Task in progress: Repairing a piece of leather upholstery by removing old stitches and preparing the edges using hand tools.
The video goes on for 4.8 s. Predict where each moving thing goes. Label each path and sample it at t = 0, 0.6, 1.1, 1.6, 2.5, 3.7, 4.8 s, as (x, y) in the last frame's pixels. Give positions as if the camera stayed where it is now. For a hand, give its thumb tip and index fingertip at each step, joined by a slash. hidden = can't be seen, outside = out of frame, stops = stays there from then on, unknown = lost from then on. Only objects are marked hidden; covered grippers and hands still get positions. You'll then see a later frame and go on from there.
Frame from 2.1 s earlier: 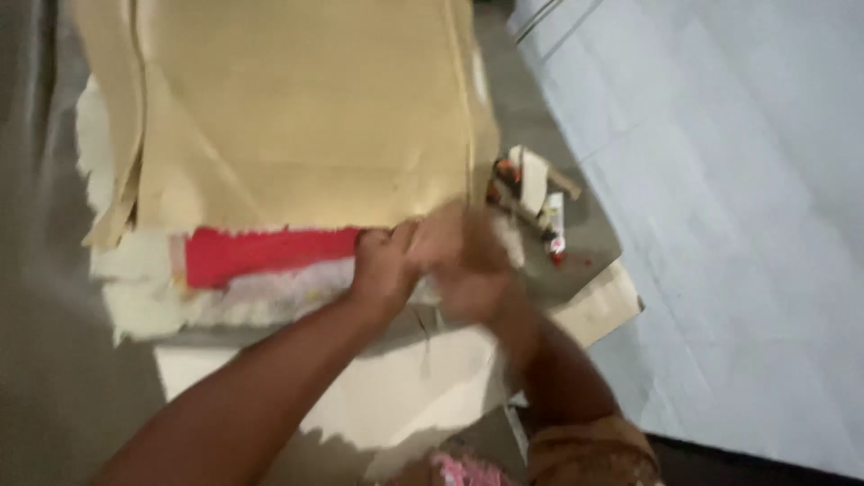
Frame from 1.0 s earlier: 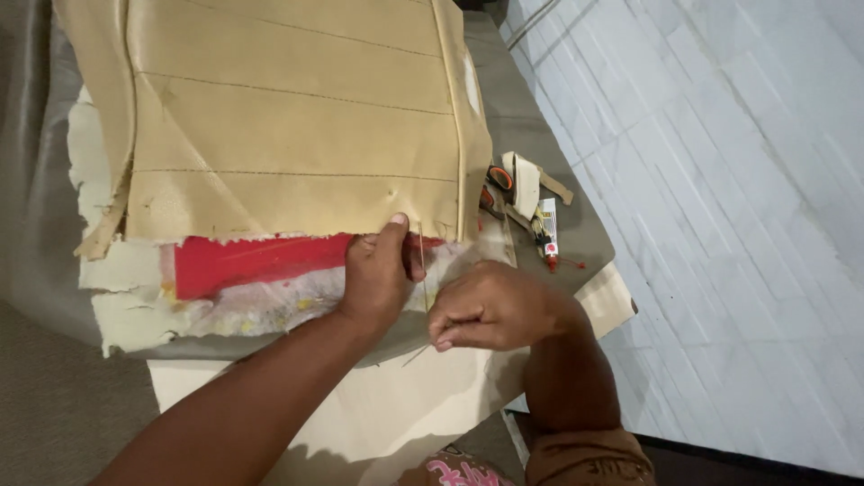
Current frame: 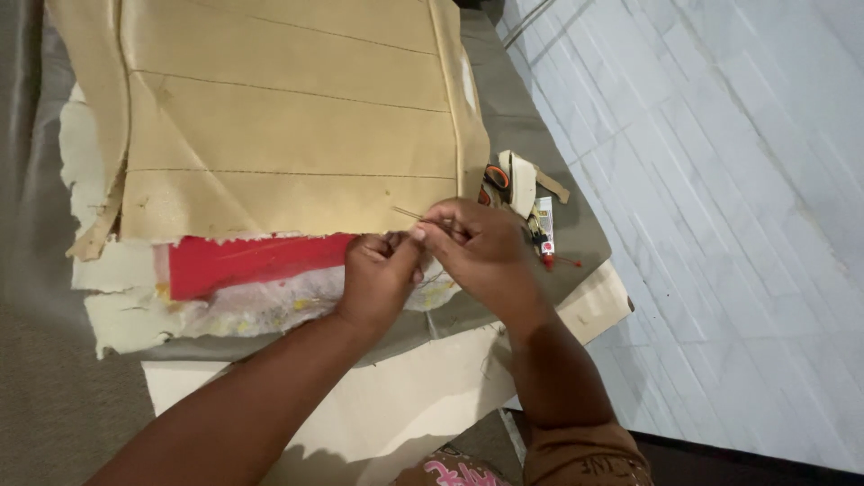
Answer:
sewing needle with brown thread: (409, 213) (442, 341) (432, 213) stops
left hand: (424, 238)/(422, 267) (407, 222)/(422, 258) (418, 234)/(430, 249) (416, 233)/(431, 246) (414, 229)/(419, 263) (401, 233)/(414, 258) (407, 226)/(410, 262)
right hand: (421, 227)/(423, 222) (454, 353)/(461, 352) (471, 216)/(457, 207) (477, 224)/(462, 218) (477, 219)/(457, 220) (476, 222)/(456, 226) (464, 229)/(452, 232)

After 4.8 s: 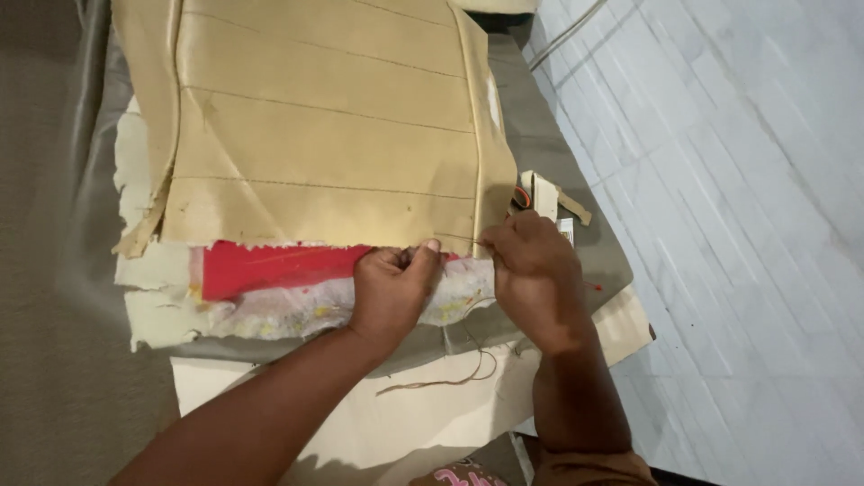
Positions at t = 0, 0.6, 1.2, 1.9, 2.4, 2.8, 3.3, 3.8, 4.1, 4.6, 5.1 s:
sewing needle with brown thread: (459, 238) (464, 238) (454, 244) (451, 243) (447, 239) (437, 239) (424, 236) (422, 233) (401, 238) (398, 229) (393, 219)
left hand: (429, 243)/(430, 279) (432, 251)/(426, 290) (428, 249)/(428, 287) (423, 254)/(426, 287) (414, 242)/(430, 282) (401, 237)/(425, 264) (418, 242)/(430, 270) (422, 245)/(433, 275) (422, 247)/(427, 282) (423, 251)/(425, 282) (415, 246)/(415, 282)
right hand: (485, 250)/(473, 252) (494, 251)/(482, 244) (493, 250)/(473, 248) (488, 247)/(476, 256) (468, 236)/(453, 236) (453, 235)/(439, 234) (448, 240)/(445, 232) (452, 237)/(450, 230) (441, 236)/(444, 233) (430, 234)/(428, 222) (405, 229)/(414, 221)

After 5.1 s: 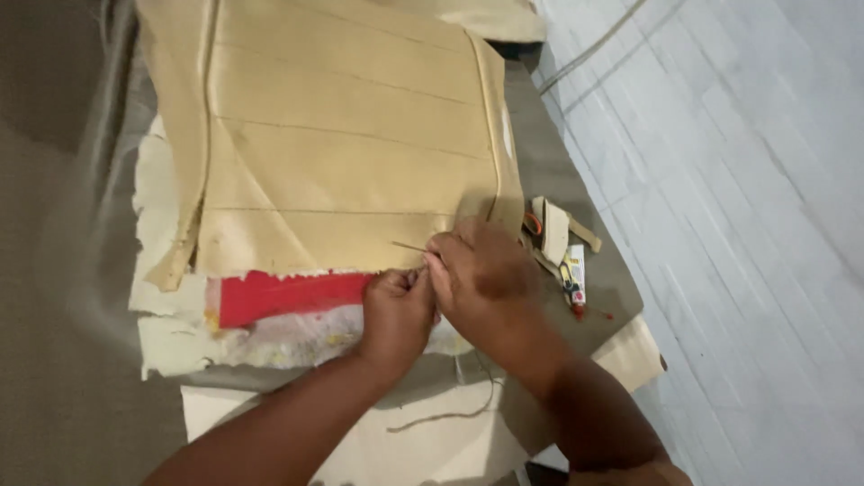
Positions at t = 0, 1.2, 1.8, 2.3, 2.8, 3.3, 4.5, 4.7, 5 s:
tan leather upholstery panel: (348, 146) (354, 163) (345, 151) stops
sewing needle with brown thread: (412, 247) (463, 253) (448, 261) (445, 399) (476, 280) (453, 268) (451, 267) (448, 267) (456, 270)
left hand: (428, 272)/(429, 309) (432, 276)/(447, 305) (416, 266)/(437, 297) (414, 263)/(442, 289) (436, 276)/(441, 305) (433, 275)/(441, 299) stops
right hand: (423, 258)/(432, 249) (503, 240)/(509, 234) (440, 282)/(456, 253) (460, 406)/(459, 410) (496, 283)/(483, 279) (488, 267)/(475, 267) (487, 270)/(473, 276) (488, 277)/(468, 276) (491, 276)/(475, 280)

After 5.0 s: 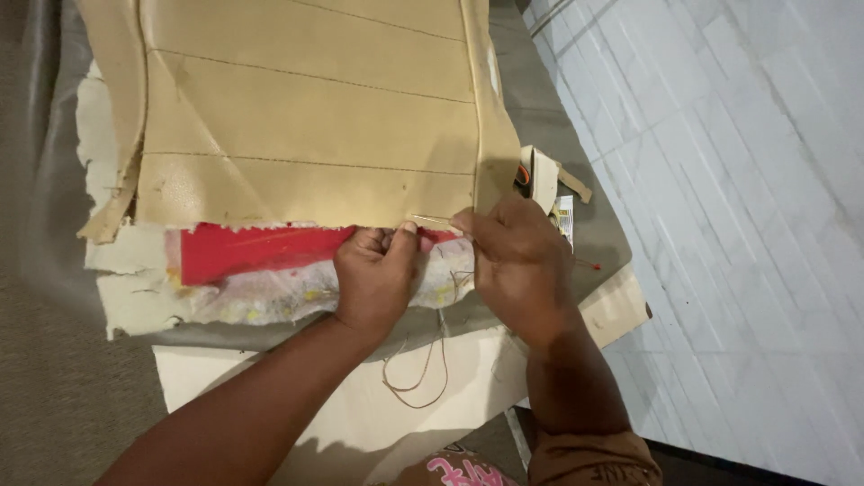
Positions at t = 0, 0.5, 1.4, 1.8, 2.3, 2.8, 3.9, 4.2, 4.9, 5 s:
tan leather upholstery panel: (308, 89) (308, 93) (309, 90) (313, 89) (311, 93) (314, 95) (323, 79) (312, 98) stops
sewing needle with brown thread: (433, 219) (428, 218) (416, 214) (381, 208) (359, 205) (350, 211) hidden hidden (392, 224) (409, 258)
left hand: (410, 229)/(424, 251) (412, 230)/(424, 248) (380, 219)/(399, 234) (382, 214)/(399, 228) (387, 213)/(402, 242) (395, 215)/(411, 250) (368, 221)/(374, 248) (378, 211)/(405, 242) stops
right hand: (470, 224)/(454, 229) (468, 222)/(450, 224) (433, 211)/(429, 206) (412, 205)/(408, 203) (406, 205)/(404, 207) (405, 206)/(407, 191) (396, 251)/(394, 230) (530, 195)/(527, 191) (402, 241)/(403, 236) (419, 277)/(420, 279)

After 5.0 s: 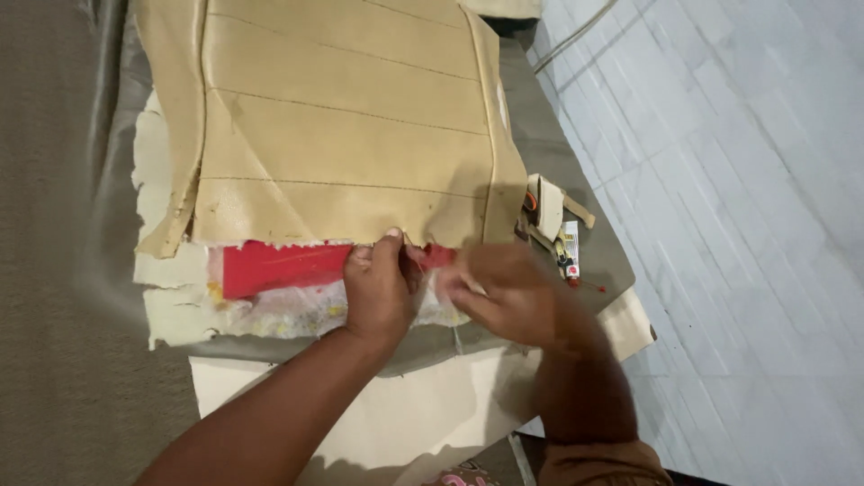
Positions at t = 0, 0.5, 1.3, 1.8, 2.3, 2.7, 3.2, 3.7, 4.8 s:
sewing needle with brown thread: (432, 271) (445, 253) (461, 229) (459, 237) (458, 235) (435, 225) (419, 234) (412, 232) (406, 240)
left hand: (403, 231)/(418, 258) (399, 227)/(412, 255) (435, 248)/(426, 281) (428, 246)/(415, 285) (432, 247)/(420, 285) (380, 235)/(388, 240) (373, 246)/(381, 251) (387, 240)/(392, 244) (388, 245)/(399, 265)
right hand: (441, 289)/(442, 290) (516, 343)/(509, 345) (485, 244)/(477, 229) (487, 255)/(474, 242) (484, 246)/(471, 235) (464, 234)/(449, 223) (456, 243)/(437, 231) (439, 241)/(427, 240) (436, 239)/(419, 243)

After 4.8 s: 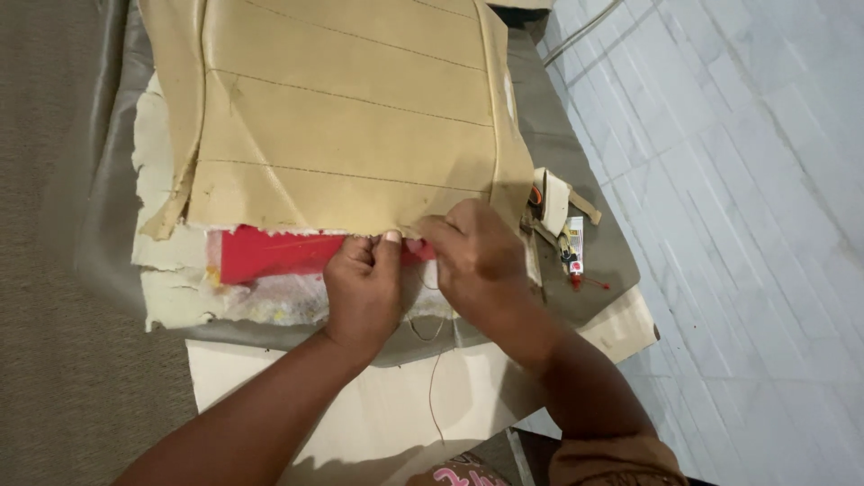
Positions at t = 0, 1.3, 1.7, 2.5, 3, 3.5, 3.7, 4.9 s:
sewing needle with brown thread: (405, 229) (356, 209) (339, 210) (466, 247) (547, 270) (376, 215) (378, 248) (411, 226)
left hand: (388, 234)/(398, 255) (379, 215)/(394, 246) (377, 226)/(384, 240) (337, 241)/(338, 232) (382, 229)/(381, 250) (372, 224)/(375, 253) (368, 226)/(373, 252) (386, 232)/(380, 253)
right hand: (436, 230)/(419, 233) (400, 217)/(399, 213) (362, 213)/(369, 207) (297, 235)/(286, 245) (559, 277)/(575, 284) (386, 227)/(387, 221) (386, 259)/(391, 261) (442, 233)/(424, 217)

